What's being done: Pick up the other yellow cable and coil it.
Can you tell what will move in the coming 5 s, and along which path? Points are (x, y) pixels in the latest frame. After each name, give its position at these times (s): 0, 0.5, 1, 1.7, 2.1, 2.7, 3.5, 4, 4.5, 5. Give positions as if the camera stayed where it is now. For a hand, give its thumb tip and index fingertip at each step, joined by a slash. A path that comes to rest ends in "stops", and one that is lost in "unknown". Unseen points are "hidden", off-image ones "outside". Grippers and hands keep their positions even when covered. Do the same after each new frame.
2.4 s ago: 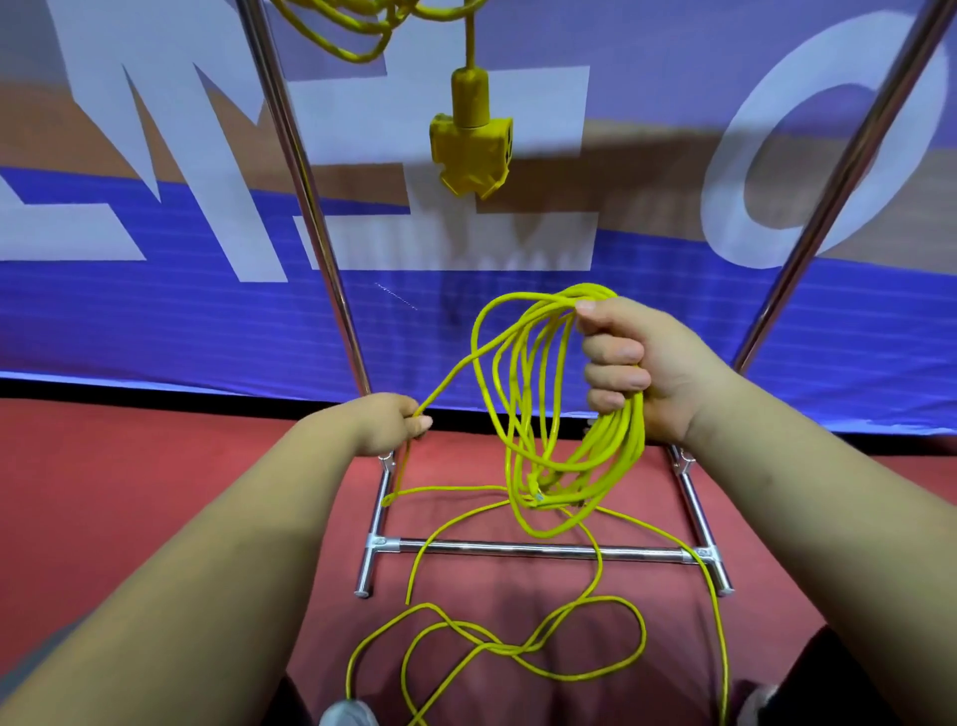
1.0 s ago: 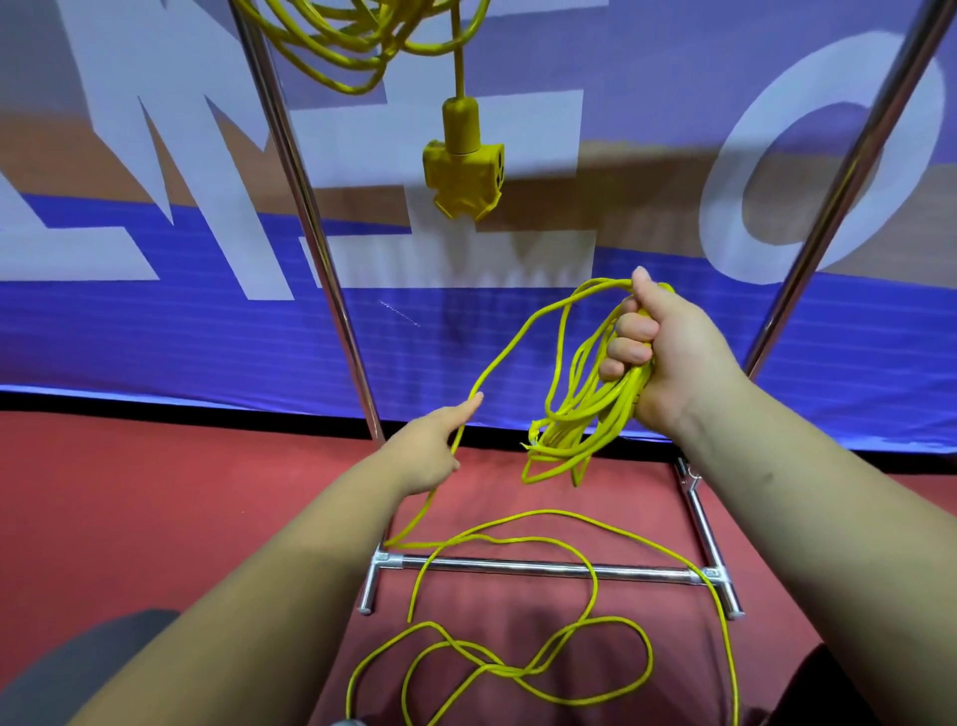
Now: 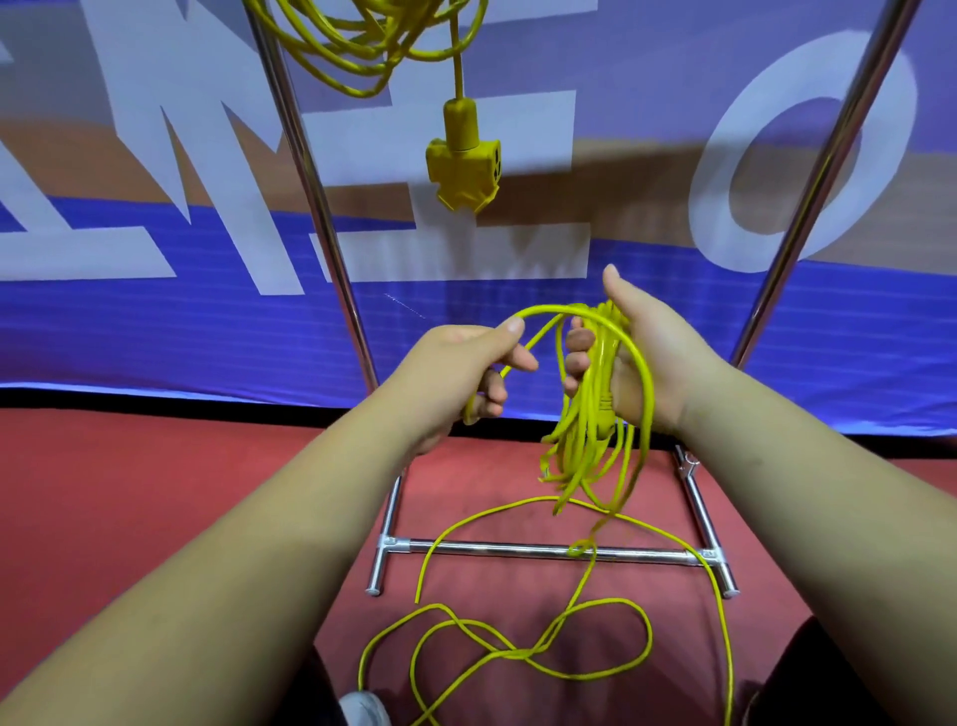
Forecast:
yellow cable: (595, 401) (598, 407) (539, 450) (586, 423) (596, 421) (598, 415) (643, 461) (635, 495) (577, 477) (561, 458)
left hand: (519, 323)/(529, 371) (468, 361)/(478, 357) (467, 364)/(479, 358) (518, 484)/(535, 447) (545, 475)/(529, 452) (526, 463)/(531, 441) (376, 469)/(379, 466) (505, 493)/(513, 515) (503, 384)/(497, 402) (485, 435)/(476, 445)
right hand: (599, 268)/(580, 327) (583, 310)/(595, 326) (494, 397)/(488, 402) (568, 338)/(560, 339) (579, 324)/(575, 328) (599, 313)/(597, 319) (615, 337)/(618, 362) (550, 400)/(573, 427) (526, 402)/(546, 429) (523, 374)/(551, 378)

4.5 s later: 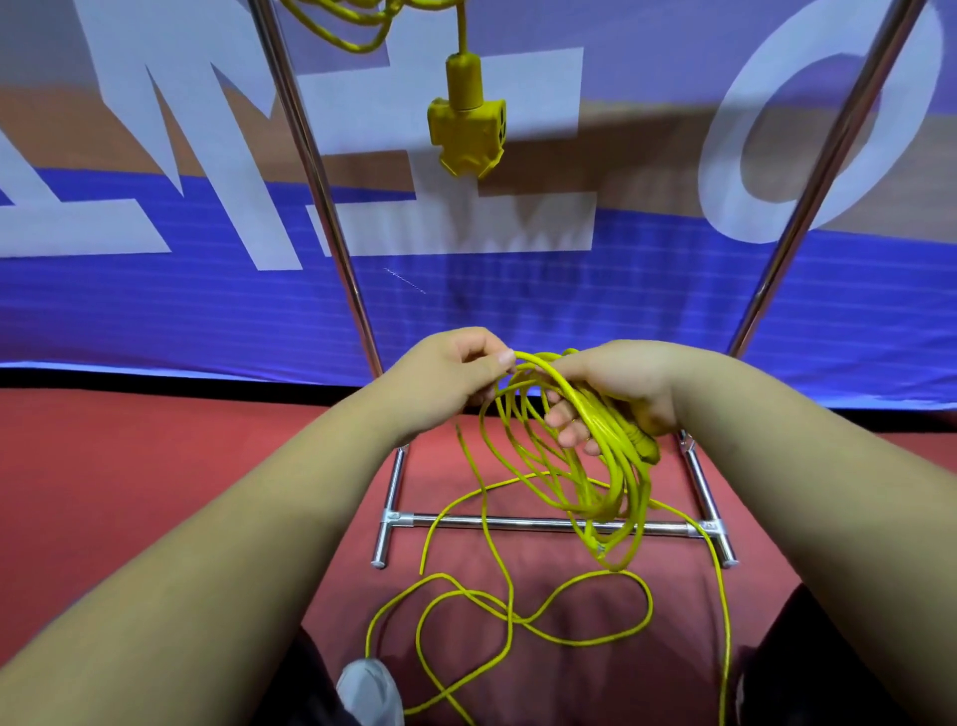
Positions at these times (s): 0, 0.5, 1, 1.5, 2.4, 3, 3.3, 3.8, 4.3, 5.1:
yellow cable: (583, 449) (567, 430) (584, 425) (582, 427) (572, 411) (576, 420) (574, 421) (542, 385) (534, 361) (547, 369)
left hand: (509, 356)/(502, 374) (490, 408)/(480, 419) (448, 367)/(465, 378) (488, 387)/(511, 327) (515, 372)/(502, 326) (523, 385)/(506, 302) (512, 373)/(528, 339) (477, 331)/(496, 313) (469, 297)/(482, 282) (466, 327)/(463, 319)
right hand: (532, 374)/(553, 401) (529, 345)/(558, 350) (550, 317)/(576, 338) (547, 320)/(589, 339) (547, 352)/(565, 351) (534, 362)/(562, 366) (529, 359)/(561, 364) (531, 348)/(543, 339) (540, 311)/(549, 312) (555, 297)/(533, 310)

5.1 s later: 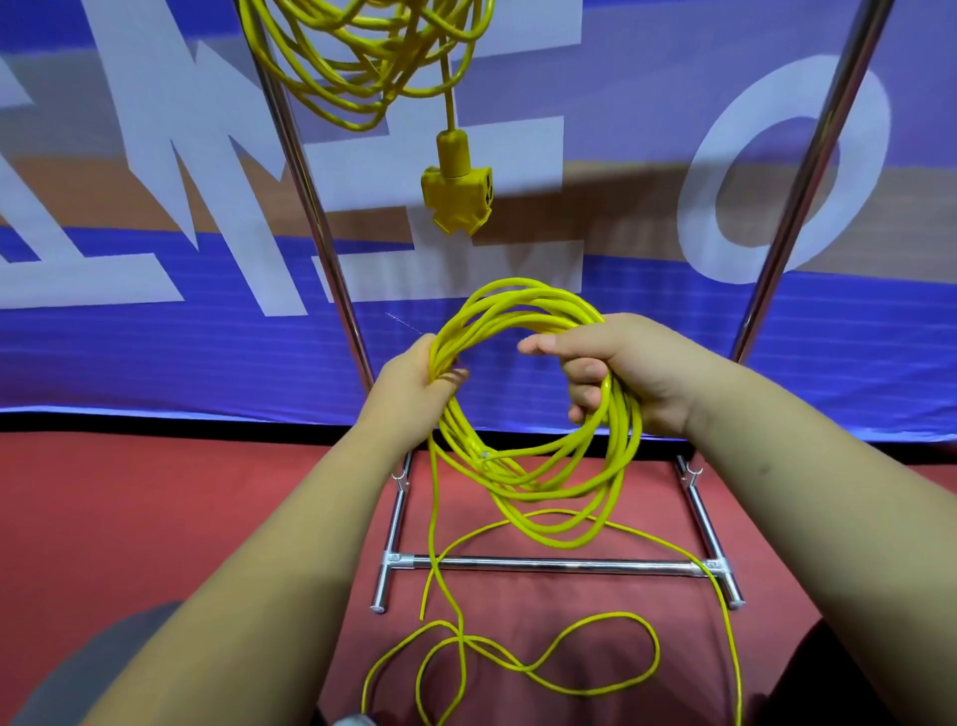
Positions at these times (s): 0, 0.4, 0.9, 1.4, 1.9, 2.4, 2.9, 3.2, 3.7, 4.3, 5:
yellow cable: (535, 410) (532, 411) (575, 398) (600, 368) (613, 360) (591, 371) (588, 394) (581, 402) (538, 467) (536, 449) (557, 464)
left hand: (460, 370)/(456, 362) (464, 361)/(454, 376) (528, 496)/(508, 483) (497, 570)/(497, 581) (484, 413)/(497, 393) (506, 422)/(506, 452) (483, 401)/(493, 427) (480, 446)/(474, 441) (418, 345)/(423, 366) (486, 437)/(497, 381) (372, 376)/(377, 394)
right hand: (538, 345)/(519, 356) (526, 356)/(511, 351) (571, 322)/(561, 318) (621, 291)/(610, 281) (616, 295)/(609, 287) (590, 311)/(581, 306) (572, 336)/(568, 338) (562, 345)/(565, 354) (493, 420)/(505, 420) (485, 423)/(498, 407) (522, 407)/(524, 411)

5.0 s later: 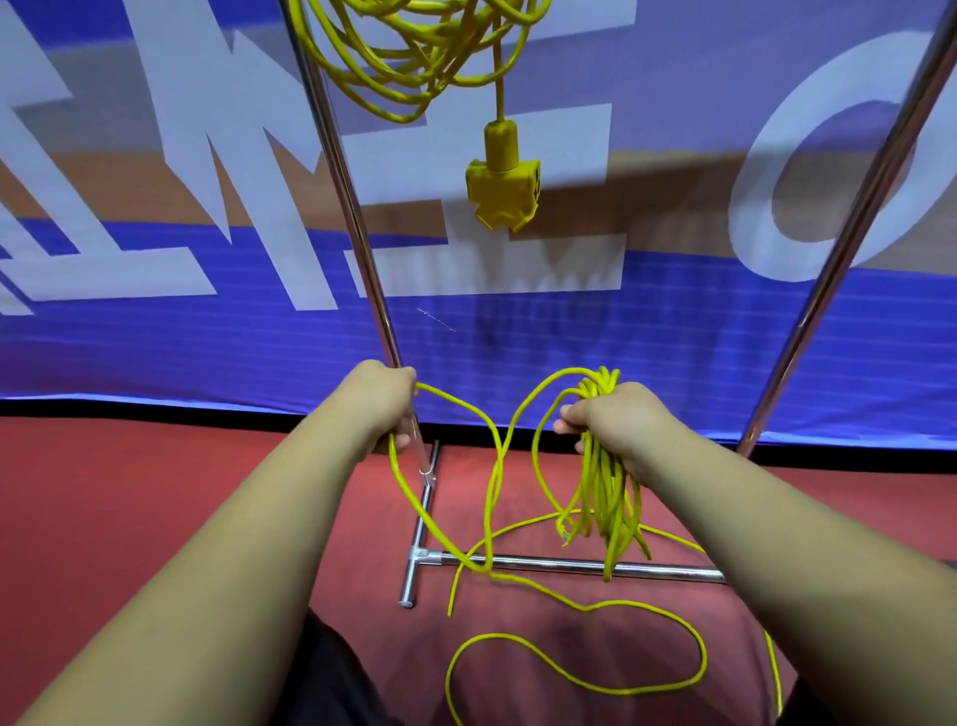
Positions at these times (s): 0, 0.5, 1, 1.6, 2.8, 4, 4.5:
yellow cable: (601, 472) (546, 472) (545, 471) (576, 432) (644, 413) (735, 400) (622, 402)
left hand: (409, 377)/(414, 395) (523, 405)/(532, 397) (510, 391)/(510, 403) (600, 469)/(595, 467) (634, 483)/(642, 499) (581, 441)/(572, 463) (523, 305)/(527, 333)
right hand: (563, 411)/(564, 415) (527, 427)/(514, 421) (521, 388)/(517, 401) (569, 335)/(566, 341) (644, 333)/(655, 335) (719, 326)/(738, 333) (598, 355)/(599, 360)

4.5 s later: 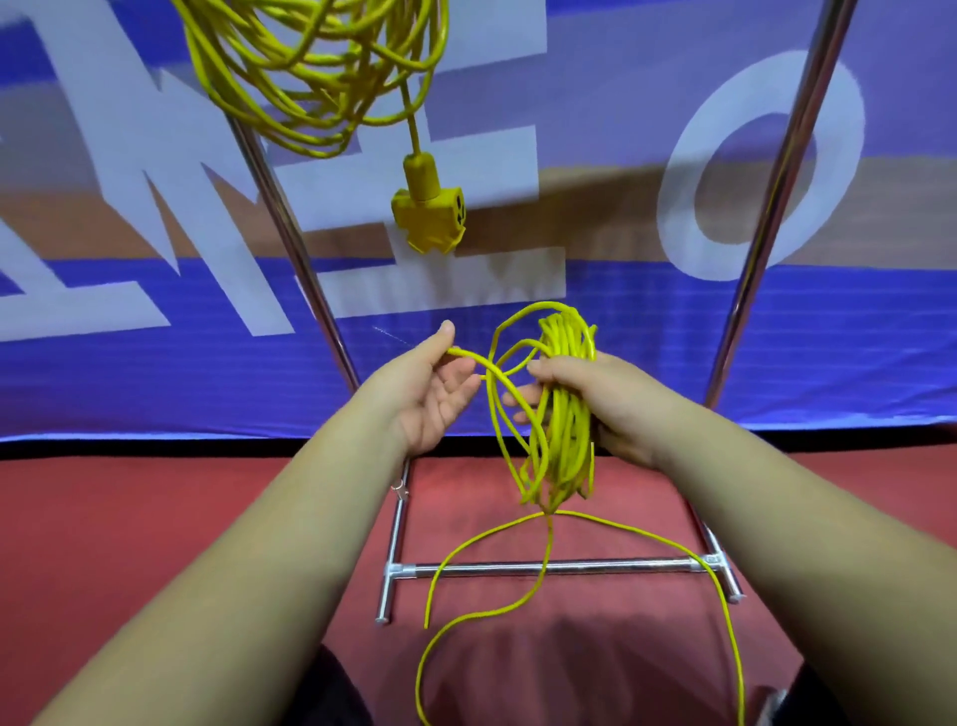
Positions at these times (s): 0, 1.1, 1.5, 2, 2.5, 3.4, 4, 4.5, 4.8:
yellow cable: (553, 412) (593, 421) (597, 419) (583, 429) (582, 442) (543, 484) (538, 487) (537, 477) (541, 478)
left hand: (457, 324)/(461, 351) (436, 424)/(436, 422) (421, 471)/(448, 452) (427, 395)/(416, 446) (429, 372)/(449, 363) (469, 389)/(461, 378) (413, 336)/(409, 359) (445, 393)/(427, 371) (442, 366)/(445, 384)
right hand: (526, 369)/(529, 373) (577, 354)/(573, 352) (587, 348)/(593, 351) (567, 361)/(569, 363) (544, 383)/(544, 389) (489, 426)/(501, 442) (485, 424)/(499, 445) (497, 432)/(498, 437) (508, 424)/(506, 430)

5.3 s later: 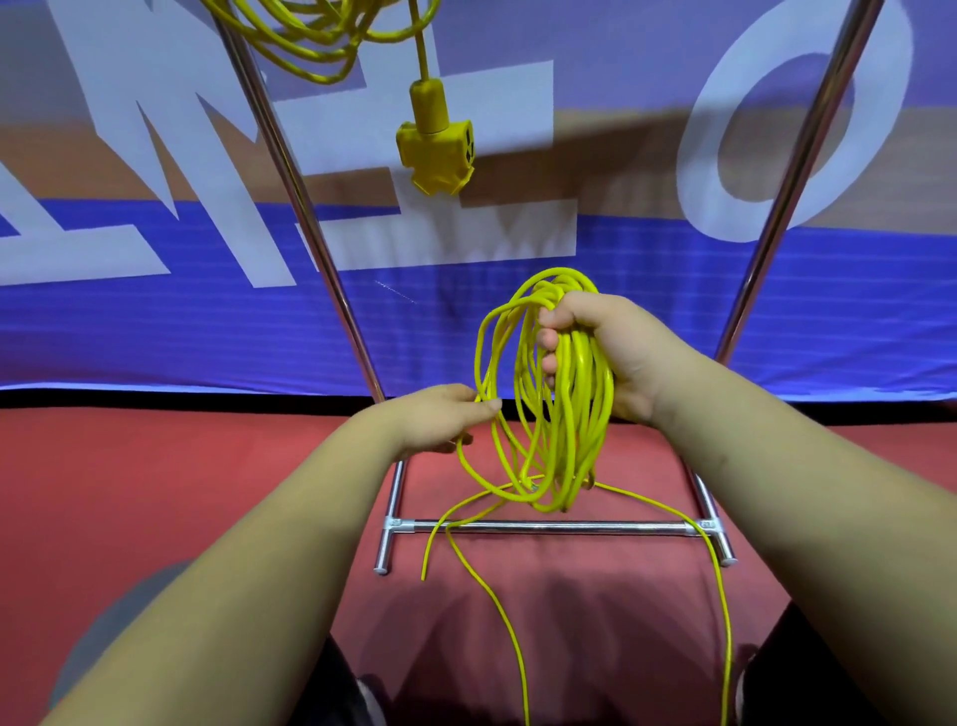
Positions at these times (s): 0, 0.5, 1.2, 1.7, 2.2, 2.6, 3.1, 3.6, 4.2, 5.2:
yellow cable: (553, 392) (580, 358) (589, 345) (594, 345) (546, 424) (537, 432) (527, 434) (546, 358) (574, 408) (547, 444)
left hand: (504, 392)/(490, 412) (503, 453)/(515, 472) (501, 513)/(483, 542) (481, 476)/(464, 483) (490, 394)/(475, 359) (448, 401)/(431, 413) (440, 373)/(436, 363) (386, 400)/(361, 420) (474, 449)/(497, 451) (451, 399)/(470, 407)
right hand: (539, 323)/(546, 329) (589, 278)/(595, 277) (616, 256)/(620, 259) (597, 267)/(600, 268) (516, 376)/(508, 383) (492, 369)/(507, 391) (509, 365)/(531, 359) (598, 276)/(601, 280) (562, 296)/(574, 314) (523, 361)/(526, 381)

